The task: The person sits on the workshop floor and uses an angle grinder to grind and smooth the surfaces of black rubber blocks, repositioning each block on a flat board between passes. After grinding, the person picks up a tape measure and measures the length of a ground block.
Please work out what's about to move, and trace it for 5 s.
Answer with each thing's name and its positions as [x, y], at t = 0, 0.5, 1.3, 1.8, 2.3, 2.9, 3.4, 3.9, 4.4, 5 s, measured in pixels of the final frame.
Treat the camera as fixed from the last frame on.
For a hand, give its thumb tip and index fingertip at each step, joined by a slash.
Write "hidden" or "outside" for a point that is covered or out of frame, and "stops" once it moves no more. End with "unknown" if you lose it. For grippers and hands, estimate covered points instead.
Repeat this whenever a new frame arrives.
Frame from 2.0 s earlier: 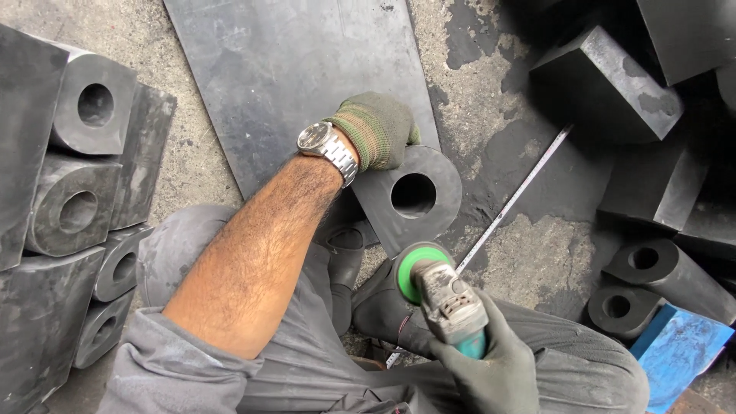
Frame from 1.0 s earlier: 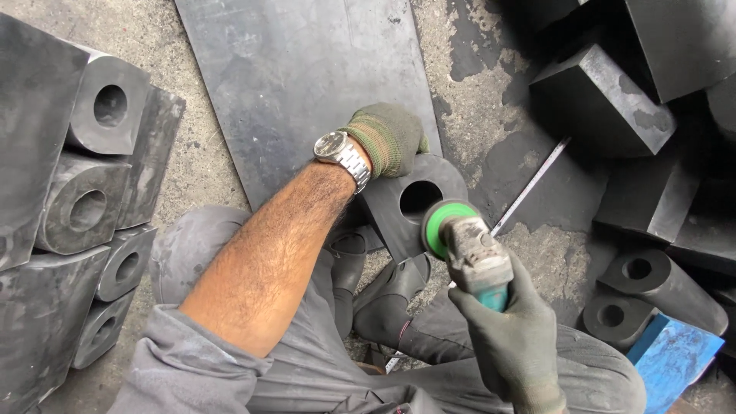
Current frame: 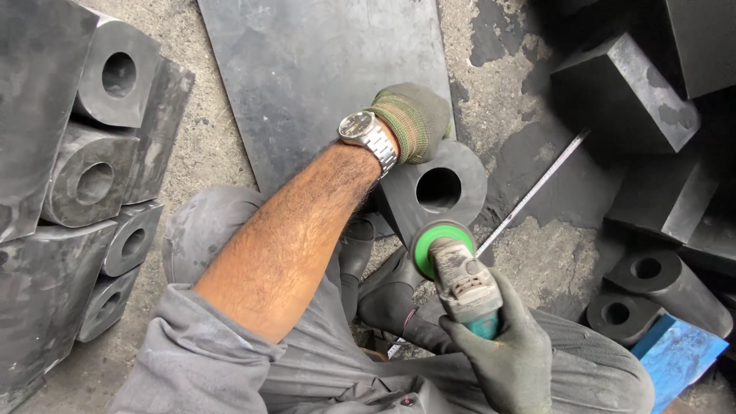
teal angle grinder with green disc: [465, 286] [485, 278] [491, 279] [498, 287] [494, 267] [488, 274] [479, 280] [464, 287] [484, 283] [467, 292]
right hand: [448, 323]/[493, 270] [453, 315]/[495, 265] [461, 316]/[506, 269] [476, 317]/[523, 267] [459, 301]/[502, 254] [468, 303]/[510, 258] [466, 312]/[510, 261] [453, 326]/[497, 266] [461, 322]/[499, 267] [456, 327]/[499, 268]

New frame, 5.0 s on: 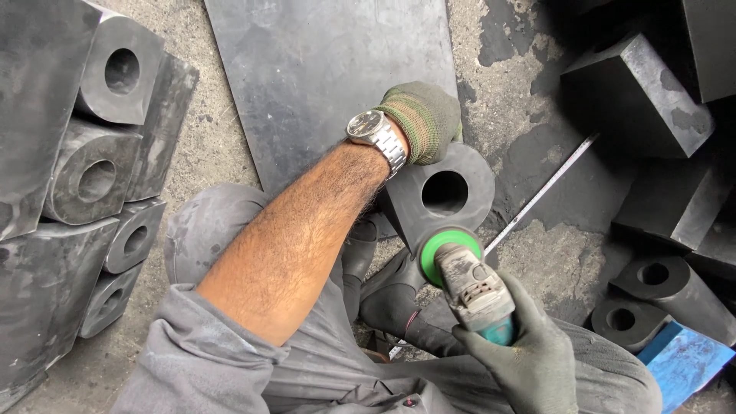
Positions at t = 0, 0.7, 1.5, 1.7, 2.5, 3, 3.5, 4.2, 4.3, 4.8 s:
teal angle grinder with green disc: [476, 292] [449, 303] [508, 267] [465, 275] [581, 358] [508, 364] [452, 344] [478, 327] [511, 331] [447, 339]
black rubber block with round bore: [439, 198] [442, 197] [438, 196] [440, 198] [465, 217] [457, 208] stops
left hand: [429, 141]/[446, 143] [435, 144]/[432, 141] [432, 147]/[446, 144] [433, 145]/[437, 142] [452, 279]/[476, 176] [469, 185]/[468, 129] stops
right hand: [464, 327]/[508, 268] [432, 337]/[478, 279] [476, 300]/[526, 261] [445, 310]/[498, 255] [568, 372]/[579, 346] [487, 399]/[527, 344] [430, 381]/[481, 315] [448, 367]/[491, 313] [483, 364]/[515, 315] [427, 375]/[476, 312]

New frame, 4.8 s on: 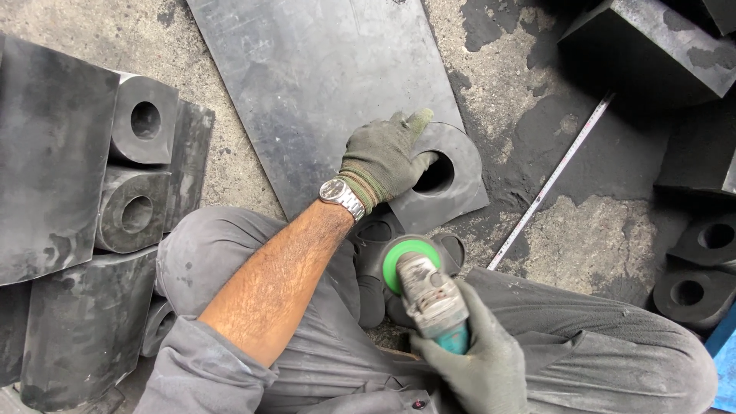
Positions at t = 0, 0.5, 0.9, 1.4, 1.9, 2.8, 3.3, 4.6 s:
teal angle grinder with green disc: [432, 301] [445, 296] [446, 307] [431, 289] [461, 270] [447, 255] [428, 259] [493, 236]
black rubber block with round bore: [430, 177] [430, 176] [427, 171] [418, 176] stops
left hand: [433, 156]/[423, 110] [432, 156]/[424, 111] [429, 151]/[430, 107] [427, 163]/[457, 133] [423, 165]/[426, 135] [369, 150]/[385, 121] [367, 148]/[385, 122] [372, 148]/[357, 131]
right hand: [416, 335]/[459, 273] [421, 332]/[463, 272] [424, 349]/[467, 282] [409, 323]/[454, 262] [437, 301]/[478, 254] [434, 282]/[476, 229] [414, 294]/[455, 231] [467, 268]/[506, 225]

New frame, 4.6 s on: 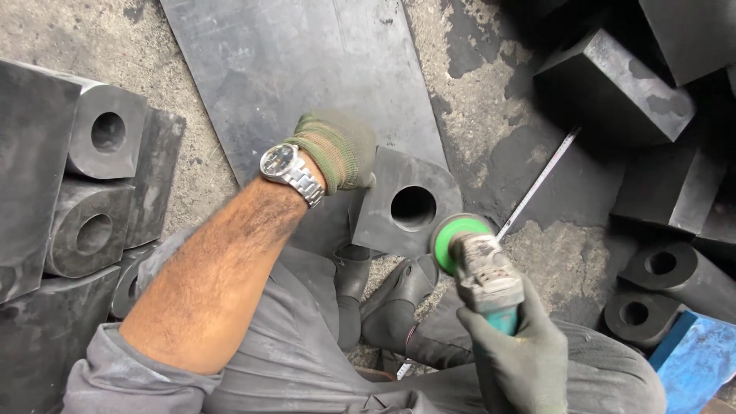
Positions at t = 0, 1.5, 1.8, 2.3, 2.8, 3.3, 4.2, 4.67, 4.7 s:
teal angle grinder with green disc: [488, 278] [486, 259] [437, 328] [421, 320] [444, 321] [471, 305] [470, 288] [456, 300] [443, 307]
left hand: [366, 178]/[349, 158] [390, 183]/[359, 169] [403, 201]/[360, 175] [412, 196]/[411, 157] [412, 206]/[411, 162] [406, 206]/[413, 166] [402, 168]/[399, 170] stops
right hand: [461, 311]/[499, 266] [456, 304]/[493, 258] [423, 367]/[459, 296] [398, 362]/[443, 297] [418, 361]/[463, 297] [439, 350]/[483, 293] [447, 329]/[492, 276] [439, 329]/[488, 274] [433, 338]/[479, 280]

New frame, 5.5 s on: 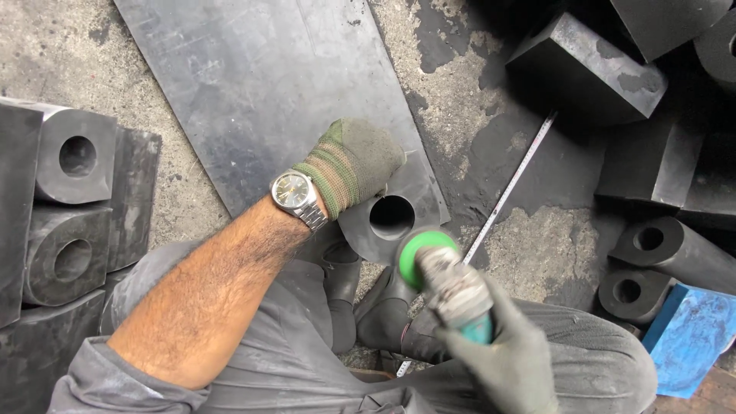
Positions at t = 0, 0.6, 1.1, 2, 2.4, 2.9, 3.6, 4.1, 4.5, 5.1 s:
teal angle grinder with green disc: [457, 292] [432, 315] [456, 303] [398, 323] [456, 278] [451, 278] [434, 305] [467, 282] [448, 294] [433, 290]
black rubber block with round bore: [391, 212] [391, 210] [396, 207] [372, 210] stops
left hand: [375, 173]/[375, 166] [376, 182]/[375, 170] [379, 188]/[378, 167] [384, 191]/[418, 185] [363, 191]/[368, 170] [355, 196]/[339, 158] [355, 194]/[341, 159] [353, 195]/[339, 160] [355, 196]/[339, 160] [353, 152]/[348, 152]
right hand: [440, 323]/[482, 267] [427, 357]/[455, 283] [436, 348]/[469, 281] [387, 361]/[423, 289] [432, 322]/[468, 269] [433, 319]/[472, 262] [433, 345]/[454, 273] [456, 323]/[491, 261] [442, 343]/[469, 274] [427, 332]/[462, 259]

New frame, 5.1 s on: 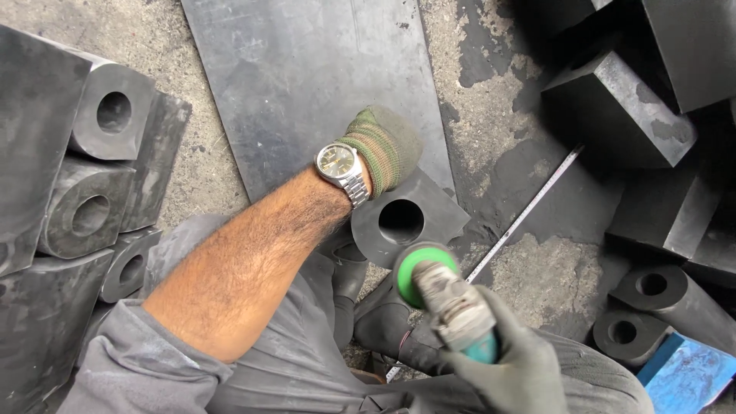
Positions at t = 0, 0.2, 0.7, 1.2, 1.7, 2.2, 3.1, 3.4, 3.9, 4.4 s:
teal angle grinder with green disc: [458, 308] [451, 307] [462, 287] [475, 277] [465, 261] [462, 251] [467, 247] [492, 279] [484, 276] [502, 276]
right hand: [447, 349]/[491, 281] [437, 358]/[468, 284] [439, 337]/[475, 276] [447, 324]/[486, 266] [448, 305]/[490, 252] [443, 292]/[482, 240] [452, 286]/[488, 238] [473, 315]/[501, 264] [457, 325]/[495, 266] [473, 322]/[514, 273]

